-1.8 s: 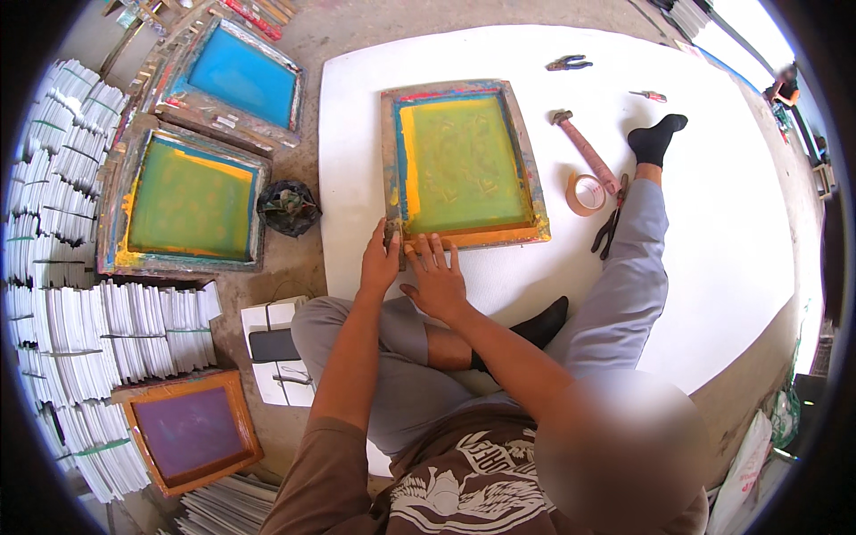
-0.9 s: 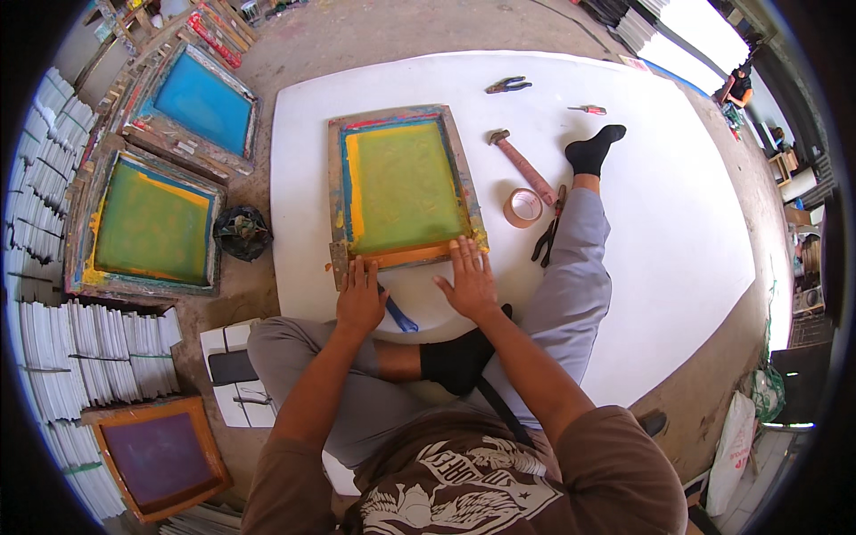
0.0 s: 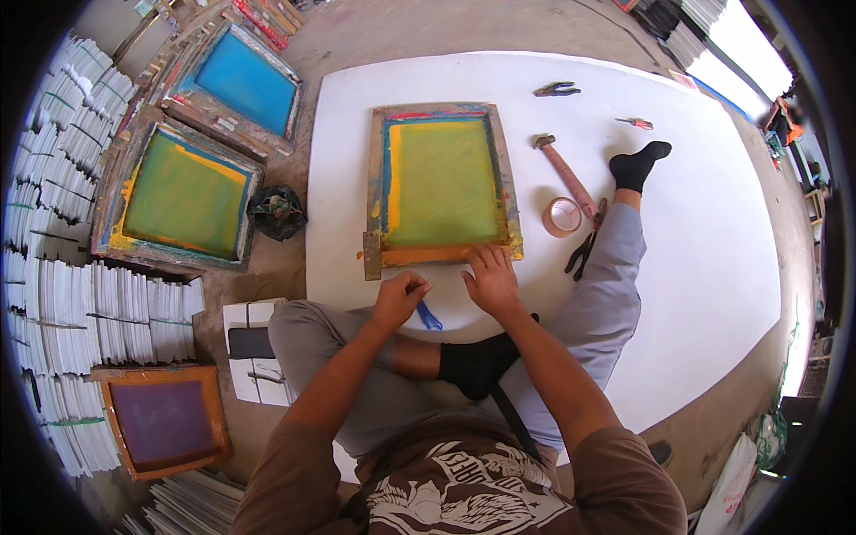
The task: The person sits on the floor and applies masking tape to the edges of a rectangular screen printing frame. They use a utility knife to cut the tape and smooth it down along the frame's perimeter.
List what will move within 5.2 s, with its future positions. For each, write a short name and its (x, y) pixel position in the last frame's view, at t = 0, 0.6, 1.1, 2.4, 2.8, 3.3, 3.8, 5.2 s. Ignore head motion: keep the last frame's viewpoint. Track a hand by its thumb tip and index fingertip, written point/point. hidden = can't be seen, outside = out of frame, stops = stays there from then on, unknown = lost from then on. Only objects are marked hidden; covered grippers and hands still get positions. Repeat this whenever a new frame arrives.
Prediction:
wooden screen printing frame with green mesh: (443, 186) (443, 186) (443, 186) (410, 206) (427, 202) (438, 202) (440, 201) (439, 194)
left hand: (428, 289)/(420, 287) (381, 259)/(377, 253) (366, 256)/(361, 257) (352, 257)/(346, 260) (343, 234)/(341, 235) (347, 207)/(330, 200) (357, 184)/(345, 169) (368, 246)/(347, 253)
right hand: (462, 275)/(467, 252) (399, 263)/(402, 255) (379, 262)/(376, 243) (464, 268)/(454, 229) (447, 274)/(447, 234) (420, 284)/(431, 241) (419, 288)/(430, 247) (449, 262)/(463, 228)

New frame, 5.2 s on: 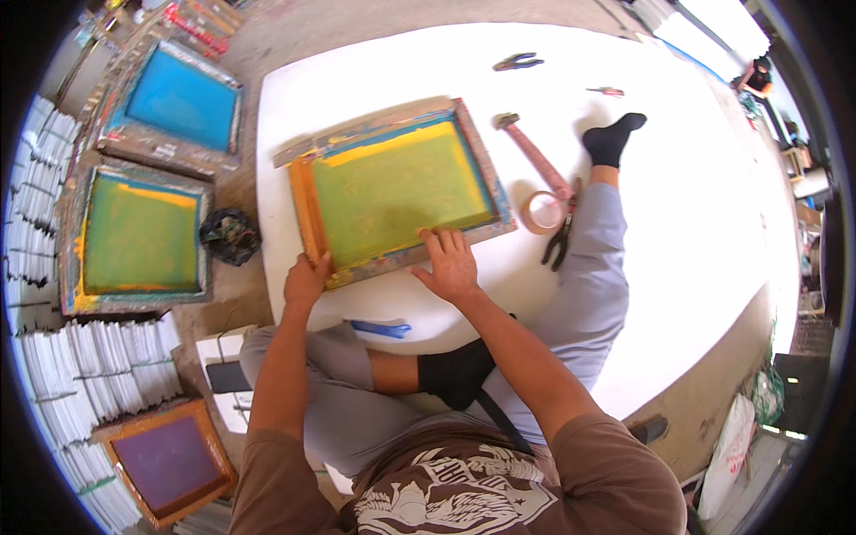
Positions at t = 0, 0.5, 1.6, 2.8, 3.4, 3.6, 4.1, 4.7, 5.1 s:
roll of brown tape: (542, 211) (546, 213) (427, 312) (429, 308) (434, 295) (410, 296) (412, 293) (411, 294) (435, 292)
left hand: (330, 255)/(311, 264) (310, 240)/(293, 244) (419, 277)/(396, 224) (424, 291)/(396, 238) (443, 286)/(401, 262) (431, 290)/(385, 266) (435, 257)/(424, 238) (428, 263)/(419, 246) (430, 273)/(425, 258)
right hand: (417, 265)/(428, 229) (530, 230)/(539, 220) (463, 302)/(486, 263) (471, 276)/(479, 270) (496, 238)/(490, 246) (454, 248)/(459, 247) (437, 239)/(445, 238) (427, 255)/(436, 259) (429, 266)/(438, 269)

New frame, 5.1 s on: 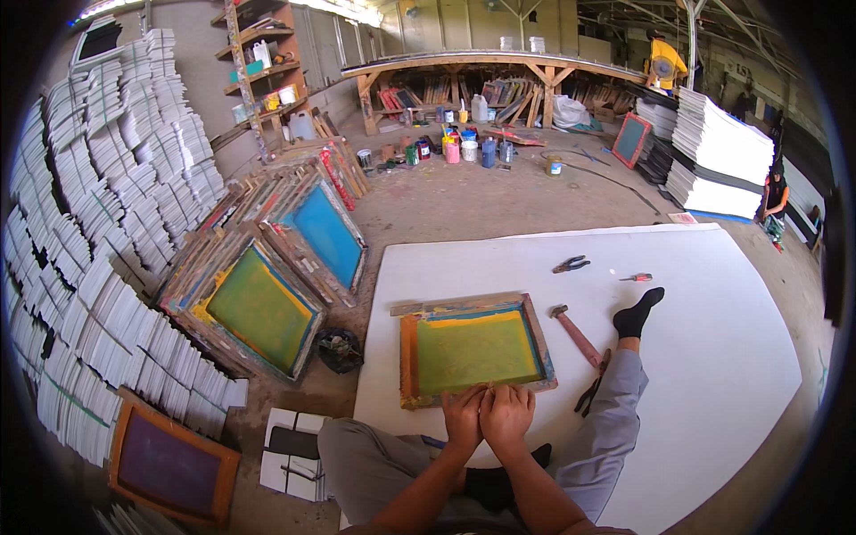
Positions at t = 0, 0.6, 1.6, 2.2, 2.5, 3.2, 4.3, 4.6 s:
roll of brown tape: (493, 399) (508, 405) (511, 392) (518, 400) (524, 389) (534, 413) (534, 427) (540, 424)
strip of brown tape: hidden hidden hidden (486, 387) (488, 375) (483, 401) (487, 413) (490, 420)
left hand: (489, 402)/(487, 392) (497, 389)/(494, 387) (485, 380)/(482, 384) (475, 377)/(472, 382) (469, 363)/(466, 370) (446, 394)/(442, 403) (448, 407)/(441, 410) (452, 416)/(445, 424)
right hand: (491, 392)/(496, 395) (514, 404)/(518, 404) (511, 385)/(520, 382) (509, 409)/(518, 386) (518, 402)/(528, 375) (546, 413)/(545, 394) (539, 427)/(543, 412) (534, 431)/(544, 414)

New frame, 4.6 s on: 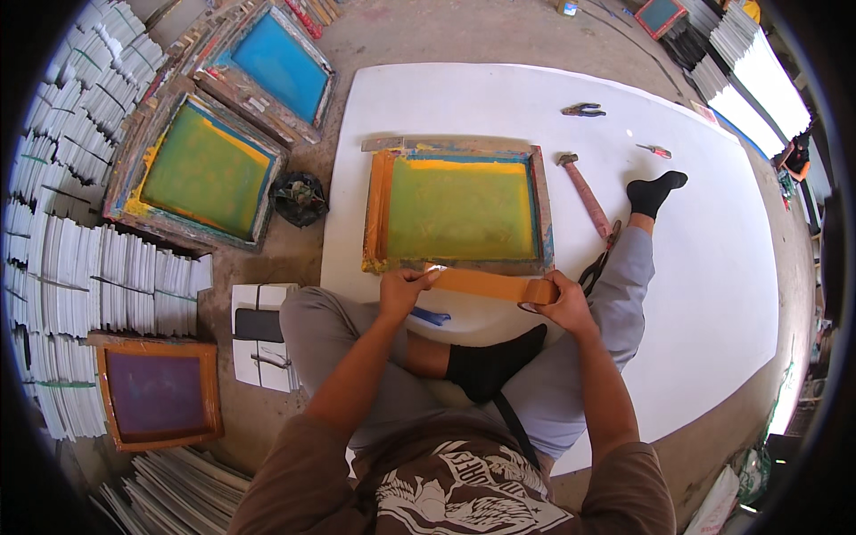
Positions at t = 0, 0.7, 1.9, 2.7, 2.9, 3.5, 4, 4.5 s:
roll of brown tape: (538, 296) (564, 298) (570, 299) (539, 317) (530, 324) (538, 324) stops
strip of brown tape: (481, 284) (477, 285) (466, 288) (435, 294) (429, 296) (428, 301) (429, 298) (432, 293)
thin scrap of paint-stained old tape: hidden hidden hidden hidden hidden (519, 271) (525, 269) (504, 241)
left hand: (437, 275)/(428, 283) (400, 269)/(393, 278) (369, 273)/(366, 281) (338, 268)/(335, 273) (336, 263)/(333, 269) (338, 262)/(336, 267) (343, 258)/(341, 265) (347, 258)/(345, 264)
right hand: (531, 304)/(544, 285) (560, 310)/(567, 286) (565, 318)/(567, 289) (538, 326)/(535, 312) (532, 326)/(529, 317) (555, 268)/(548, 264) (549, 268)/(547, 263) (512, 214)/(514, 214)

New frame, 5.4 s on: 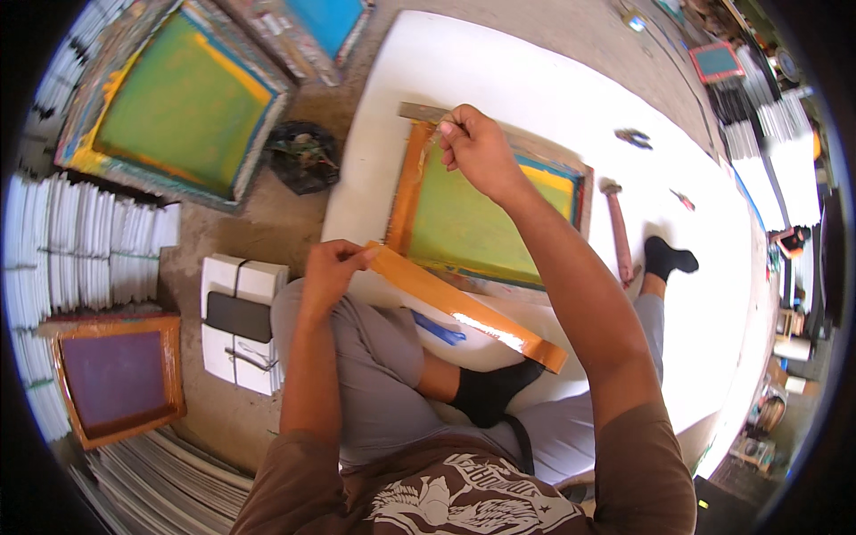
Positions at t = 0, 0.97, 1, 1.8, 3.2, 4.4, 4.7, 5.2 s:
roll of brown tape: (548, 357) (548, 357) (548, 357) (551, 357) (591, 305) stops
strip of brown tape: (448, 300) (444, 293) (446, 294) (455, 304) (491, 285) (486, 280) stops
thin scrap of paint-stained old tape: (436, 144) (311, 152) (311, 152) hidden hidden hidden hidden hidden
left hand: (371, 253)/(366, 257) (392, 250)/(387, 256) (391, 250)/(386, 256) (357, 244)/(353, 244) (396, 264)/(381, 273) (391, 259)/(376, 269) stops
right hand: (442, 125)/(443, 135) (326, 134)/(322, 114) (330, 135)/(328, 116) (544, 376)/(554, 343) (592, 304)/(587, 290) (577, 310)/(582, 288) stops

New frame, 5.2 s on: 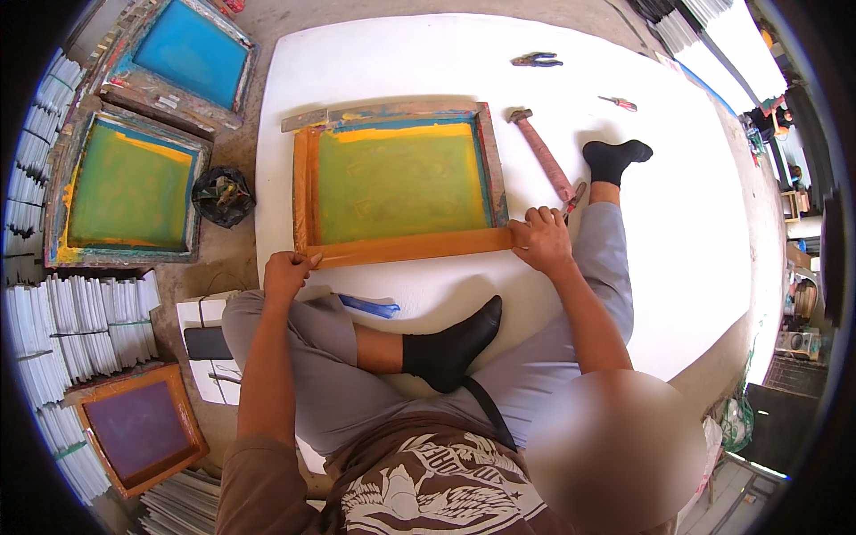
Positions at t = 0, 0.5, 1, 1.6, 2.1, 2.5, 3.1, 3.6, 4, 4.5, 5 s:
roll of brown tape: (520, 237) (538, 232) (538, 232) (538, 232) (538, 232) (538, 232) (538, 232) (527, 204) (539, 198) stops
blue utility knife: (368, 306) (368, 306) (371, 301) (517, 247) (511, 246) (509, 246) (517, 282) (524, 283) stops
strip of brown tape: (411, 246) (401, 246) (410, 242) (411, 242) (410, 244) (410, 243) (414, 240) (408, 242) (399, 247) (396, 248) (393, 241)
left hand: (318, 256)/(308, 269) (319, 255)/(309, 267) (322, 251)/(313, 263) (318, 252)/(309, 265) (317, 252)/(309, 267) (316, 251)/(308, 265) (317, 249)/(309, 264) (315, 254)/(306, 263) (309, 256)/(300, 264) (307, 252)/(299, 260) (298, 246)/(294, 252)
right hand: (519, 246)/(515, 224) (492, 266)/(484, 239) (391, 306)/(393, 294) (519, 265)/(526, 247) (514, 266)/(522, 247) (513, 268)/(518, 251) (523, 293)/(528, 277) (534, 229)/(528, 210) (518, 221)/(520, 203) (482, 239)/(486, 227) (492, 235)/(495, 228)

